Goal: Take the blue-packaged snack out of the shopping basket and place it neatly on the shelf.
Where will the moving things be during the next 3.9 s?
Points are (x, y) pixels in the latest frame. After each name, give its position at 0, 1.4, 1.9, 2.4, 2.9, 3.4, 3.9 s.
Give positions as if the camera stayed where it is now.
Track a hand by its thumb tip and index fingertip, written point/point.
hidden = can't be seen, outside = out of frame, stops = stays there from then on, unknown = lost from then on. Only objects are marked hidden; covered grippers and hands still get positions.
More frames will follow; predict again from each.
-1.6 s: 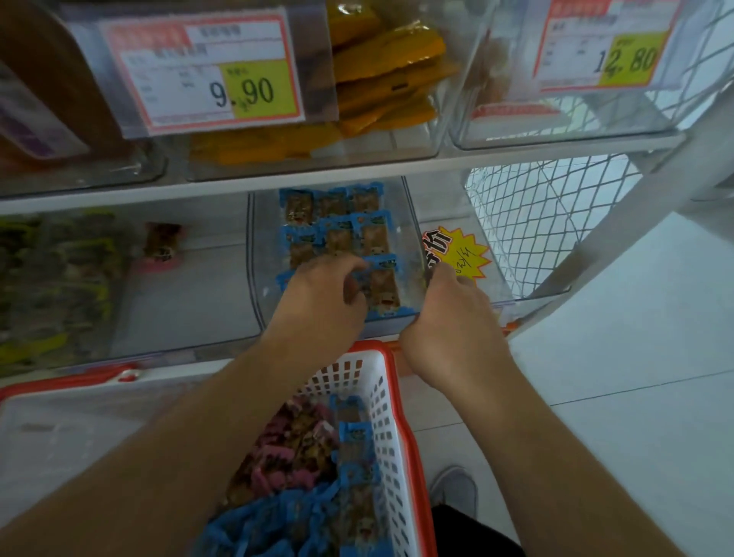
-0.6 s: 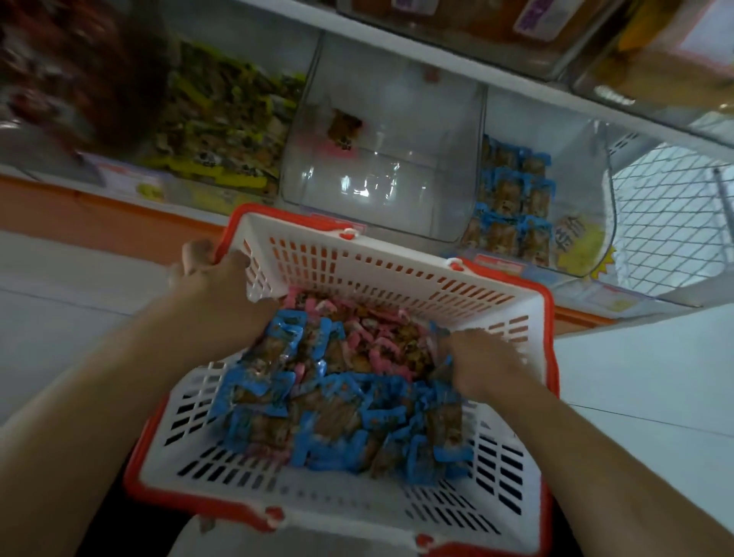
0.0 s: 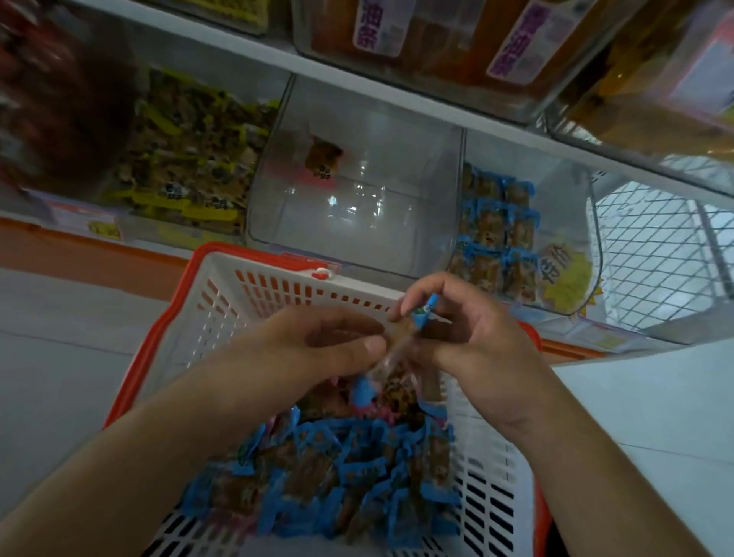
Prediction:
blue-edged snack packet: (396, 348) (486, 186) (462, 180) (470, 183) stops
blue-edged snack packet: (308, 390) (308, 390) (308, 390) (308, 390) (294, 369) (313, 342) (374, 299)
left hand: (379, 343)/(395, 336) (345, 335)/(349, 246) (341, 350)/(342, 258) (319, 310)/(329, 252) (205, 352)/(183, 247) (228, 304)/(216, 248) (358, 306)/(364, 273)
right hand: (400, 350)/(404, 320) (486, 174)/(508, 171) (468, 166)/(470, 161) (497, 230)/(500, 206) (286, 379)/(311, 353) (324, 350)/(327, 333) (375, 332)/(391, 331)

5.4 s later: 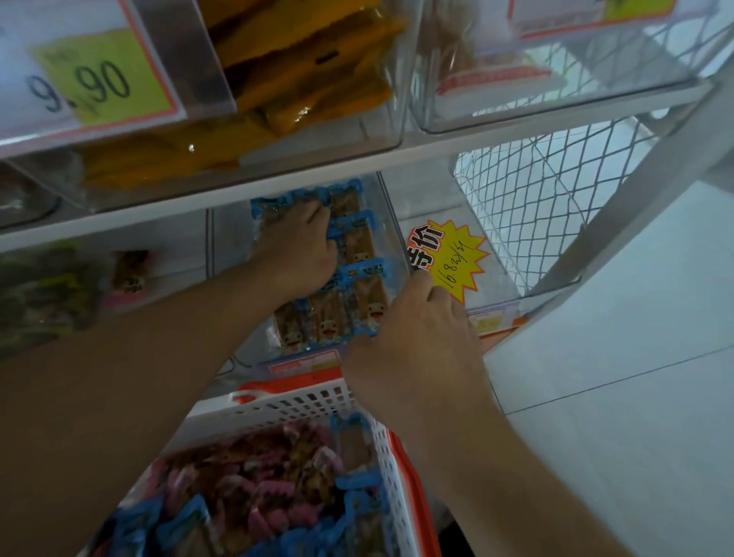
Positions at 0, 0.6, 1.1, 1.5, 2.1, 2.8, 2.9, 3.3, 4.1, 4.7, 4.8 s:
blue-edged snack packet: (354, 448) (354, 448) (347, 435) (280, 480) (137, 503) (312, 261) (329, 223) (349, 201) stops
blue-edged snack packet: (367, 528) (367, 528) (367, 528) (367, 528) (367, 528) (367, 528) (367, 528) (367, 528) (367, 528) (324, 485) (316, 477)
left hand: (333, 237)/(321, 203) (18, 524)/(47, 457) outside outside (74, 535)/(42, 456) (315, 270)/(282, 210) (340, 225)/(312, 188) (353, 207)/(339, 192) (156, 430)/(175, 378) outside outside
right hand: (350, 334)/(405, 281) (261, 387)/(288, 337) (301, 483)/(322, 416) (262, 484)/(253, 486) (143, 523)/(148, 479) (369, 369)/(391, 324) (372, 360)/(399, 318) (381, 352)/(408, 307) (365, 365)/(350, 358) (327, 543)/(323, 555) (302, 503)/(300, 512)

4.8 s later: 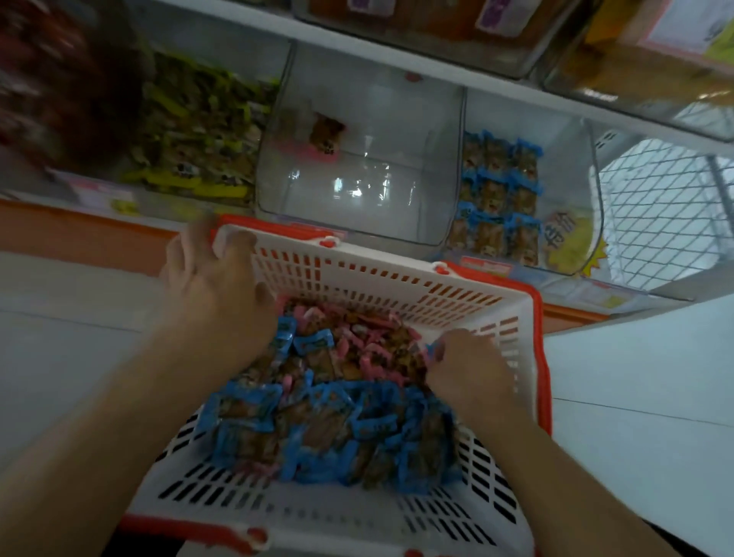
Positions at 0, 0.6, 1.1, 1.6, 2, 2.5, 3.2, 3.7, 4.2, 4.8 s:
blue-edged snack packet: (435, 353) (417, 269) (410, 243) (506, 199) (471, 189) stops
blue-edged snack packet: (318, 358) (318, 358) (318, 358) (318, 358) (318, 358) (318, 358) (316, 355) (378, 305) (482, 228) (496, 192)
left hand: (260, 292)/(247, 246) (388, 271)/(407, 285) (385, 265)/(386, 257) (334, 281)/(344, 209) (346, 279)/(344, 203) (307, 253)/(309, 203) (236, 286)/(205, 260) (373, 307)/(368, 290) (377, 290)/(377, 221) (354, 304)/(351, 225)
right hand: (435, 361)/(436, 365) (427, 279)/(426, 238) (429, 268)/(450, 249) (484, 212)/(522, 168) (458, 199)/(472, 168) (495, 226)/(492, 205) (309, 361)/(322, 339) (377, 281)/(400, 250) (469, 249)/(496, 204) (491, 204)/(502, 172)

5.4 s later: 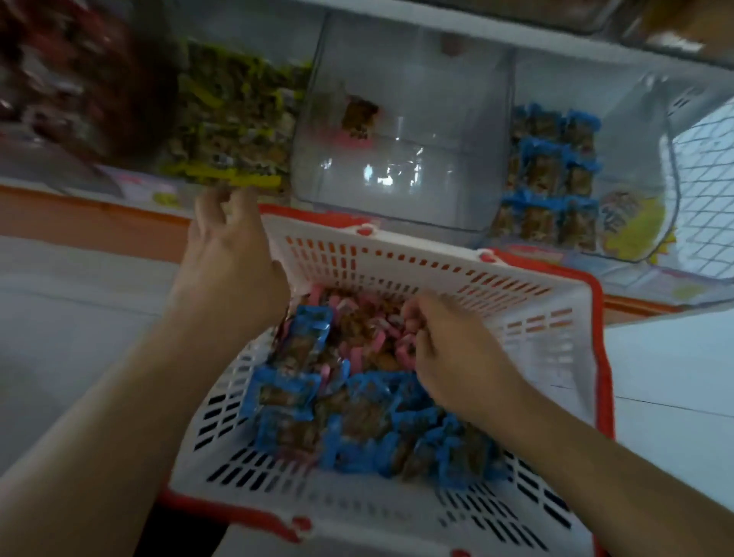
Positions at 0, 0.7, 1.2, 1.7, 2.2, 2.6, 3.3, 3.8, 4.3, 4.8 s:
blue-edged snack packet: (300, 345) (325, 311) (455, 305) (615, 175) (585, 176) stops
blue-edged snack packet: hidden hidden hidden hidden hidden hidden (304, 332) (316, 320) (406, 269) (444, 257)
left hand: (272, 268)/(257, 201) (275, 243)/(283, 187) (465, 347)/(471, 245) (626, 181)/(627, 128) (593, 189)/(590, 144) (600, 183)/(622, 163) (256, 299)/(257, 259) (247, 238)/(256, 217) (367, 267)/(376, 268) (428, 279)/(424, 277)
right hand: (420, 334)/(403, 323) (334, 289)/(336, 272) (471, 268)/(475, 259) (654, 260)/(655, 256) (633, 246)/(657, 242) (678, 234)/(706, 223) (326, 340)/(322, 317) (319, 306)/(330, 296) (443, 271)/(462, 263) (464, 233)/(487, 219)

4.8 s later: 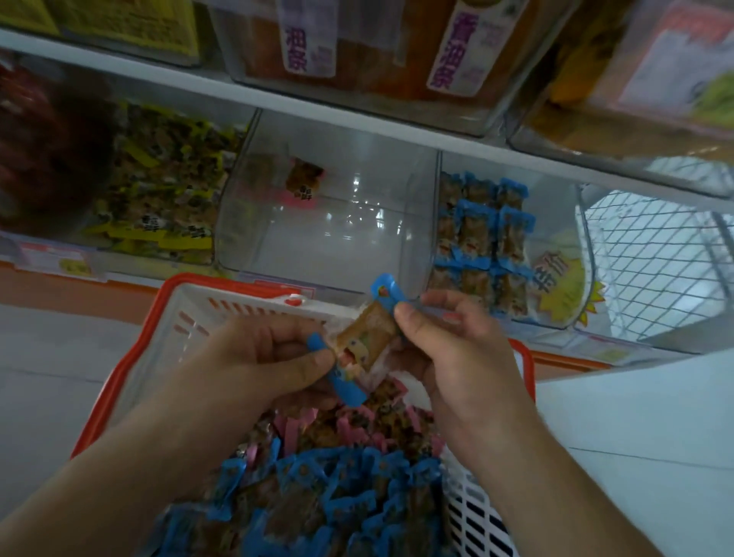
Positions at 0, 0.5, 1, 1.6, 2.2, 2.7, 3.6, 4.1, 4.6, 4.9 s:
blue-edged snack packet: (364, 339) (457, 271) (447, 275) hidden hidden hidden hidden hidden (443, 274) (443, 274)
blue-edged snack packet: hidden hidden hidden hidden hidden (284, 388) (490, 274) (482, 278) (476, 280) (476, 280)
left hand: (344, 366)/(341, 362) (348, 363)/(374, 337) (325, 355)/(354, 335) (187, 294)/(208, 252) (152, 344)/(169, 279) (224, 323)/(230, 306) (516, 281)/(505, 255) (502, 282)/(494, 268) (484, 320)/(490, 305) (231, 423)/(250, 370)
right hand: (386, 312)/(412, 294) (440, 301)/(471, 253) (438, 285)/(449, 247) (424, 313)/(408, 308) (196, 401)/(222, 408) (293, 377)/(289, 361) (570, 324)/(590, 311) (578, 323)/(600, 307) (570, 329)/(570, 323) (391, 441)/(391, 449)

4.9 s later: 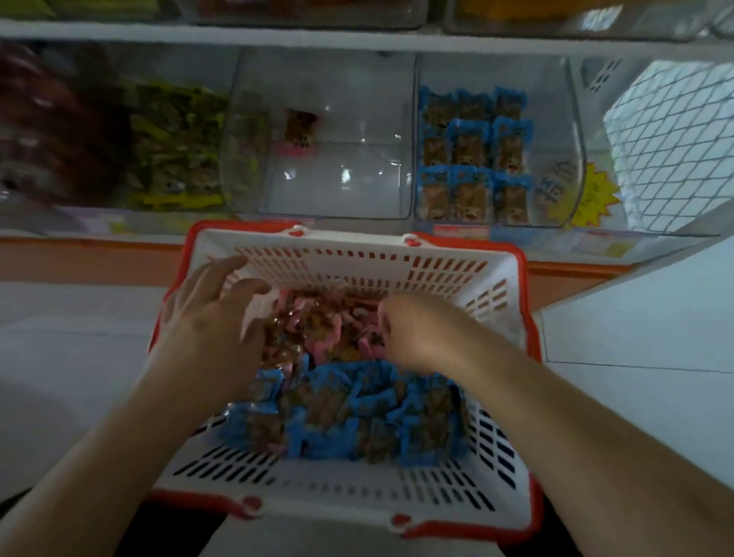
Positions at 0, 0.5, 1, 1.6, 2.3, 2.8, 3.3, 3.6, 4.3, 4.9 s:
blue-edged snack packet: hidden (322, 390) (330, 302) (384, 294) (383, 302) (524, 176) (518, 200) stops
left hand: (255, 332)/(264, 291) (232, 315)/(212, 279) (315, 313)/(317, 294) (355, 313)/(369, 284) (375, 323)/(380, 253) (522, 185)/(532, 130) (523, 209)/(528, 162) (506, 189)/(524, 164) (237, 336)/(227, 279) (317, 318)/(323, 293)
right hand: (393, 342)/(392, 346) (311, 393)/(321, 357) (333, 260)/(321, 253) (385, 264)/(378, 255) (560, 215)/(578, 172) (557, 215)/(586, 171) (558, 216)/(592, 168) (553, 219)/(601, 165) (410, 379)/(393, 372) (366, 300)/(363, 290)

